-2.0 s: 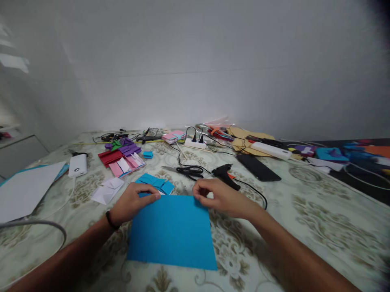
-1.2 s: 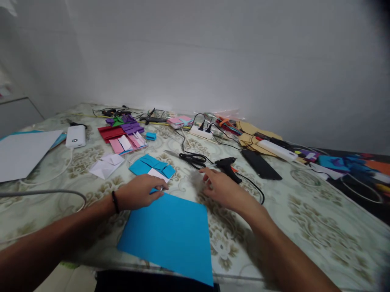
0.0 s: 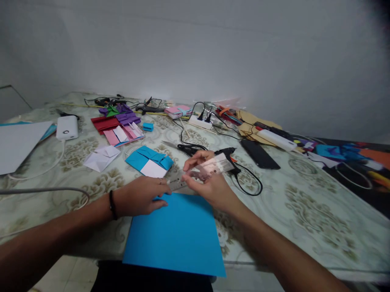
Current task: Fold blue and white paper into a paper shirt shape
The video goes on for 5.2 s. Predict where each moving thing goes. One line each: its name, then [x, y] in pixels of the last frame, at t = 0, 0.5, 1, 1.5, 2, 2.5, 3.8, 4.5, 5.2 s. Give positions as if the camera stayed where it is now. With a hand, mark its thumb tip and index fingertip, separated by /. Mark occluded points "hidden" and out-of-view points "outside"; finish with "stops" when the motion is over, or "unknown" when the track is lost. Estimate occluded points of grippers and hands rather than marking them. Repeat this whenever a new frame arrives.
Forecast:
large blue paper sheet: [175, 231] [175, 230] [175, 229] [175, 229] [174, 228] [172, 229] [169, 235] [158, 215] [161, 213]
clear plastic ruler: [200, 173] [200, 177] [203, 174] [206, 174] [221, 176] [225, 169] [196, 168] [196, 182] [200, 167]
folded blue and white paper piece: [149, 162] [149, 162] [149, 162] [149, 162] [149, 162] [149, 162] [163, 164] [161, 160] [160, 159]
left hand: [164, 203]/[170, 197] [163, 201]/[164, 198] [163, 201]/[174, 194] [163, 203]/[175, 194] [163, 203]/[175, 194] [164, 204]/[175, 193] [166, 245]/[187, 223] [168, 223]/[178, 215] [168, 245]/[187, 223]
right hand: [182, 175]/[192, 162] [175, 196]/[181, 187] [184, 194]/[188, 187] [187, 190]/[191, 185] [203, 197]/[206, 192] [211, 192]/[216, 188] [190, 190]/[186, 186] [190, 212]/[187, 204] [192, 188]/[191, 177]

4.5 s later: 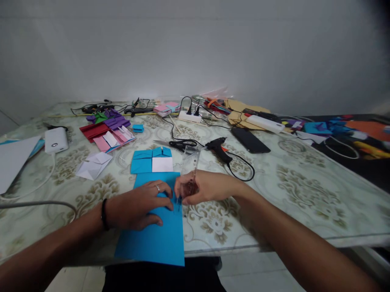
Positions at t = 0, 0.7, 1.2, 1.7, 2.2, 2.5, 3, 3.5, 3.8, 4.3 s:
large blue paper sheet: [154, 215] [157, 212] [150, 215] [145, 215] stops
clear plastic ruler: [187, 178] [191, 162] [195, 155] [201, 152] [188, 166] [193, 158] [199, 152] [199, 153] stops
left hand: [165, 221]/[173, 212] [166, 242]/[183, 218] [159, 240]/[175, 229] [164, 232]/[177, 222] [164, 231]/[176, 216] stops
right hand: [184, 207]/[181, 200] [185, 183]/[183, 173] [185, 179]/[184, 172] [188, 169]/[191, 166] [183, 194]/[182, 189] [184, 183]/[186, 177] [187, 170]/[189, 167] [187, 172]/[189, 169] [185, 176]/[188, 173] [187, 172]/[189, 170]

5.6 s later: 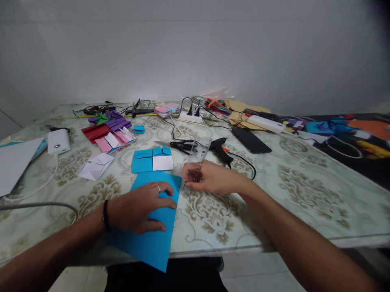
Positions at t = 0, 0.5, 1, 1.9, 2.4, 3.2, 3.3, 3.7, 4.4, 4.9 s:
large blue paper sheet: [149, 214] [148, 214] [148, 215] [149, 214] [149, 210] [149, 203] stops
clear plastic ruler: [194, 161] [189, 173] [190, 169] [198, 156] [193, 161] [182, 189] [181, 193] [179, 199] [194, 158] [194, 157]
left hand: [163, 230]/[175, 212] [163, 228]/[170, 212] [163, 229]/[170, 211] [164, 231]/[177, 211] [165, 223]/[174, 198] [164, 212]/[175, 190] stops
right hand: [187, 188]/[189, 184] [185, 200]/[187, 196] [186, 197]/[187, 193] [189, 173]/[190, 171] [185, 185]/[185, 182] [178, 217]/[180, 211] [178, 223]/[179, 218] [177, 227]/[178, 222] [184, 176]/[186, 175] [182, 174]/[185, 174]

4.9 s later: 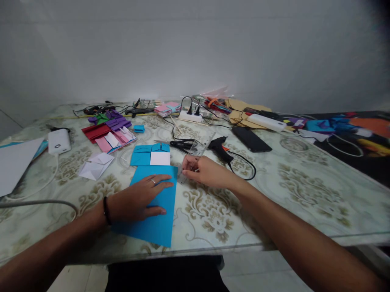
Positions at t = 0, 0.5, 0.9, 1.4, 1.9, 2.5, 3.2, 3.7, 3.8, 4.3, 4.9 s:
clear plastic ruler: [194, 157] [188, 170] [190, 166] [191, 163] [189, 163] [188, 167] [190, 164] [188, 171] [187, 172] [186, 172] [190, 164]
left hand: [164, 211]/[174, 187] [164, 212]/[171, 189] [163, 211]/[171, 191] [163, 213]/[169, 196] [164, 212]/[174, 193] [164, 213]/[175, 192] [164, 212]/[175, 192] [163, 211]/[173, 192] [164, 212]/[173, 192] [163, 213]/[173, 194] [163, 212]/[174, 189]
right hand: [182, 173]/[185, 173] [180, 198]/[183, 195] [185, 190]/[185, 189] [185, 185]/[183, 184] [186, 189]/[183, 188] [182, 191]/[181, 191] [183, 188]/[182, 188] [182, 195]/[181, 195] [181, 195]/[181, 196] [181, 197]/[181, 197] [184, 185]/[186, 187]

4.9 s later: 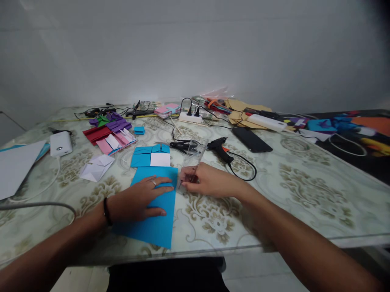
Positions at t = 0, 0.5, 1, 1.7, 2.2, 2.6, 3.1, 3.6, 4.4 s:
clear plastic ruler: [190, 165] [191, 162] [192, 160] [192, 159] [186, 159] [179, 163] [185, 162] [187, 159] [185, 162]
left hand: [164, 213]/[174, 190] [163, 214]/[175, 194] [164, 214]/[175, 196] [163, 214]/[175, 195] stops
right hand: [184, 186]/[185, 188] [184, 178]/[184, 180] [180, 176]/[180, 179] [177, 177]/[176, 178] [176, 177]/[180, 184] [177, 177]/[177, 179] [181, 175]/[183, 181] [181, 179]/[183, 185] [180, 178]/[184, 184]

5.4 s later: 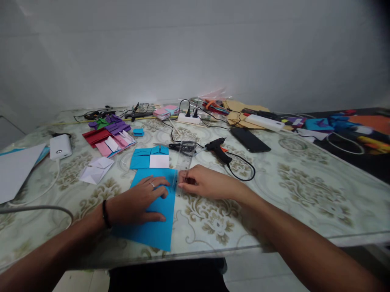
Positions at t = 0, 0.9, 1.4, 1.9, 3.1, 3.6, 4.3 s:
large blue paper sheet: [149, 205] [148, 205] [149, 205] [148, 205] [149, 207] [152, 224] [154, 231]
clear plastic ruler: [183, 167] [187, 159] [182, 183] [187, 162] [185, 155] [174, 160] [174, 160]
left hand: [164, 219]/[166, 202] [164, 220]/[169, 198] [164, 221]/[172, 198] [164, 220]/[170, 196] [160, 207]/[172, 197] [163, 212]/[172, 198] [164, 214]/[169, 185]
right hand: [180, 186]/[185, 192] [181, 181]/[186, 186] [177, 206]/[179, 209] [182, 182]/[185, 188] [183, 173]/[182, 172] [178, 178]/[175, 175] [173, 192]/[170, 187]

